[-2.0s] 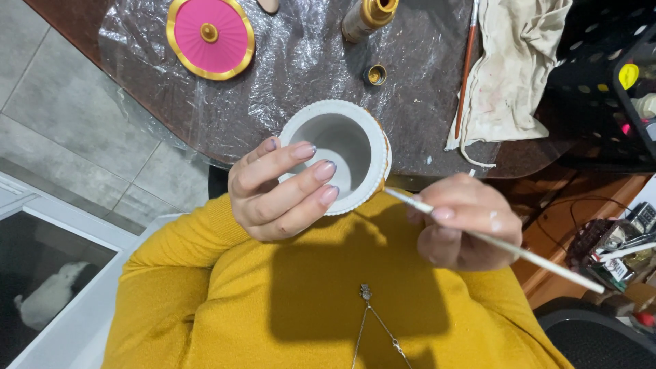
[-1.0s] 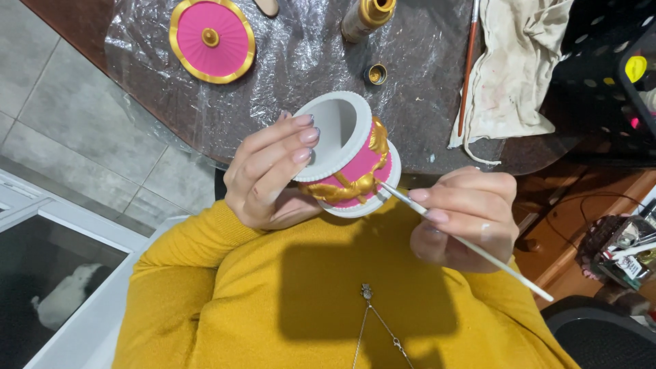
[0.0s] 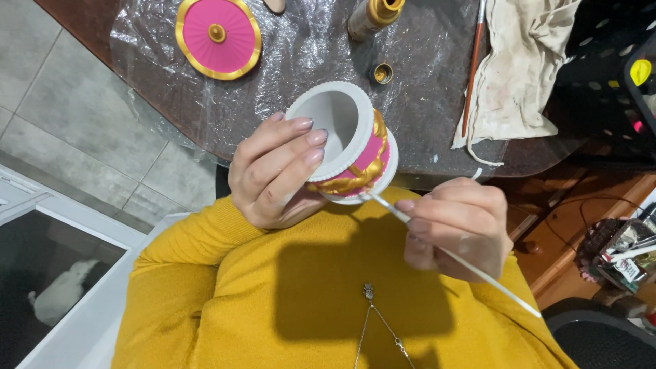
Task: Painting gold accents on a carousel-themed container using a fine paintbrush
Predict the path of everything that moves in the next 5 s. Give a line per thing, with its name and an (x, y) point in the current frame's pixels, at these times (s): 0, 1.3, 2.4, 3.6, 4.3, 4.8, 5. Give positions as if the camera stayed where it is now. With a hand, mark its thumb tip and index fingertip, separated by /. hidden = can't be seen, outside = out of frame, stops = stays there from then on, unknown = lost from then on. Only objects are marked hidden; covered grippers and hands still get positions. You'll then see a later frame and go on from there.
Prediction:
pink and gold carousel container: (343, 145) (347, 143) (343, 153) (342, 171) (338, 179) stops
white fine paintbrush: (453, 254) (427, 235) (449, 93) (489, 124) (480, 127) (480, 133) (482, 132)
left hand: (323, 192)/(315, 156) (354, 176)/(314, 122) (359, 195)/(329, 109) (357, 217)/(342, 124) (355, 216)/(352, 132) stops
right hand: (414, 233)/(416, 223) (396, 209)/(398, 205) (420, 57)/(414, 57) (431, 151)/(414, 146) (403, 156)/(401, 166) stops

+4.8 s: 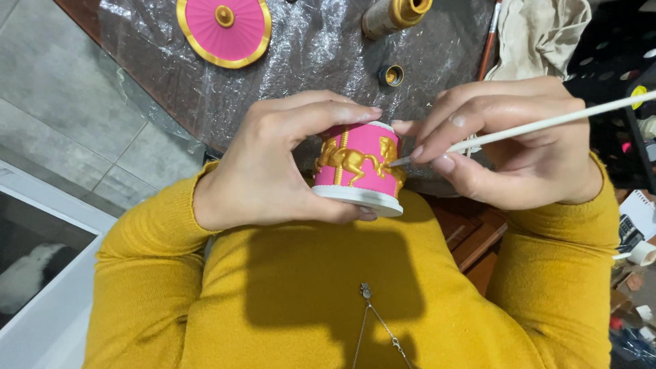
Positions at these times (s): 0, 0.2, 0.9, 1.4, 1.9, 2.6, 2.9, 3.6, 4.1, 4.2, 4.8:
pink and gold carousel container: (359, 167) (360, 167) (361, 167) (364, 170) (364, 170) (365, 157) (355, 141) (347, 141) (349, 145) (351, 146) (348, 152)
white fine paintbrush: (523, 129) (524, 129) (533, 133) (547, 156) (546, 161) (599, 141) (602, 49) (501, 88) (531, 150) (531, 151) (523, 186)
left hand: (372, 211)/(378, 116) (370, 207)/(378, 114) (365, 203)/(378, 118) (364, 209)/(376, 117) (370, 211)/(378, 118) (369, 196)/(365, 103) (361, 179)/(342, 87) (366, 182)/(343, 92) (373, 176)/(361, 112) (375, 175)/(365, 119) (371, 173)/(368, 126)
right hand: (435, 153)/(423, 158) (438, 152)/(425, 157) (451, 156)/(435, 162) (464, 176)/(442, 175) (466, 184)/(439, 180) (548, 152)/(524, 148) (520, 36)/(518, 27) (455, 31)/(452, 45) (466, 157)/(466, 154) (461, 165)/(459, 155) (440, 175)/(444, 171)

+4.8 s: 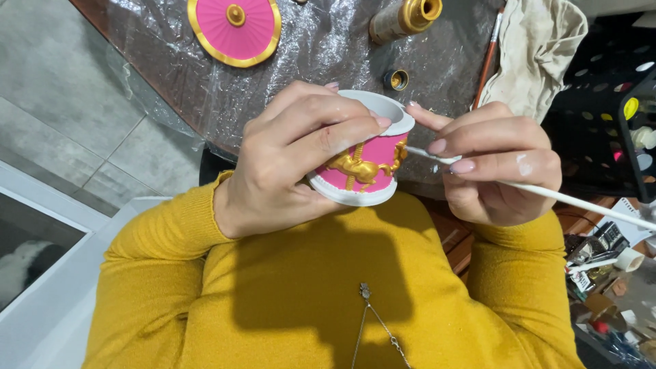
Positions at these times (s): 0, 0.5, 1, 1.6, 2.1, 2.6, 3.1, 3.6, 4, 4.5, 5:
white fine paintbrush: (533, 189) (532, 190) (533, 192) (537, 191) (538, 202) (543, 208) (516, 86) (584, 104) (536, 148) (530, 164) (530, 167)
left hand: (382, 172)/(383, 125) (385, 174)/(383, 125) (386, 173)/(385, 124) (386, 189)/(383, 125) (391, 197)/(381, 127) (387, 201)/(381, 122) (363, 197)/(349, 90) (371, 195)/(350, 94) (378, 204)/(361, 106) stops
right hand: (451, 176)/(455, 172) (447, 178)/(455, 173) (448, 179)/(455, 176) (455, 179)/(461, 178) (451, 189)/(458, 182) (458, 201)/(462, 192) (477, 33)/(474, 45) (537, 82)/(549, 91) (469, 166)/(478, 156) (458, 179)/(457, 174) (456, 178)/(455, 177)

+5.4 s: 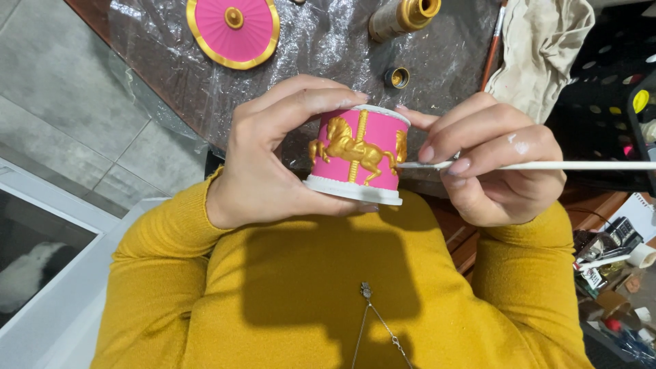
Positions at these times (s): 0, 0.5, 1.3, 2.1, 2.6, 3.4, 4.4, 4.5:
white fine paintbrush: (531, 165) (535, 165) (511, 77) (521, 134) (521, 160) (518, 178) (550, 176) (579, 173)
left hand: (381, 202)/(362, 102) (381, 203)/(363, 101) (368, 198)/(354, 93) (389, 178)/(363, 85) (385, 172)/(366, 88) (388, 183)/(362, 82) (388, 192)/(361, 98) (390, 181)/(358, 104)
right hand: (455, 174)/(456, 174) (463, 178)/(463, 175) (470, 28)/(464, 45) (457, 157)/(465, 149) (438, 166)/(435, 162) (432, 182)/(428, 180) (483, 185)/(492, 170) (533, 179)/(557, 169)

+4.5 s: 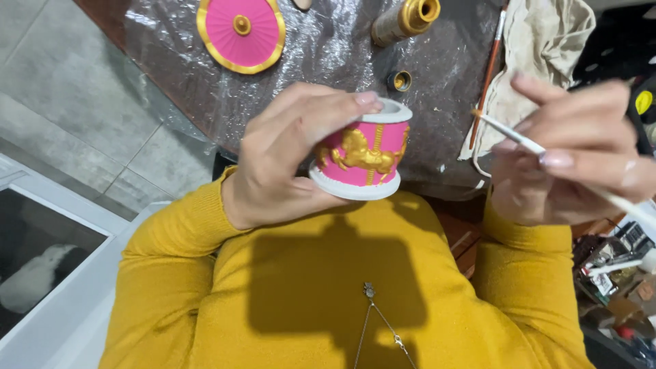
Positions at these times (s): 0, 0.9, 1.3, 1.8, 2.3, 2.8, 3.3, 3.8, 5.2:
pink and gold carousel container: (361, 150) (399, 167) (399, 150) (398, 143) (388, 138) (385, 141) (382, 131) stops
white fine paintbrush: (569, 168) (504, 144) (499, 114) outside (518, 95) (518, 82) (568, 144) (556, 136) (552, 142)
left hand: (389, 179)/(355, 104) (377, 209)/(385, 118) (398, 195)/(392, 112) (393, 189)/(380, 86) (389, 181)/(370, 88) (387, 178)/(364, 93) (380, 181)/(364, 103) stops
right hand: (525, 174)/(547, 164) (424, 205)/(498, 130) (423, 193)/(494, 94) outside (492, 75)/(488, 49) (478, 73)/(475, 38) (507, 148)/(502, 144) (481, 133)/(475, 135) (479, 139)/(474, 140)

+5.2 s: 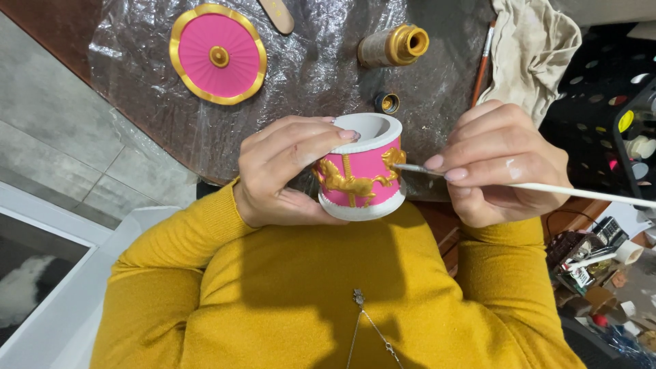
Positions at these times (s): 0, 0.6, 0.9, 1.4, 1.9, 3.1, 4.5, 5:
white fine paintbrush: (525, 186) (527, 187) (531, 180) (529, 184) (529, 183) (526, 139) (521, 189) (553, 147)
left hand: (359, 217)/(343, 137) (357, 220)/(342, 138) (356, 218)/(343, 137) (357, 216)/(343, 136) (359, 218)/(343, 137) (359, 231)/(345, 133) (360, 203)/(346, 144) (359, 206)/(345, 140)
right hand: (454, 178)/(450, 177) (456, 181)/(446, 180) (462, 174)/(454, 171) (459, 177)/(451, 177) (459, 180)/(455, 175) (466, 152)/(460, 149) (456, 182)/(449, 174) (526, 128)/(514, 123)

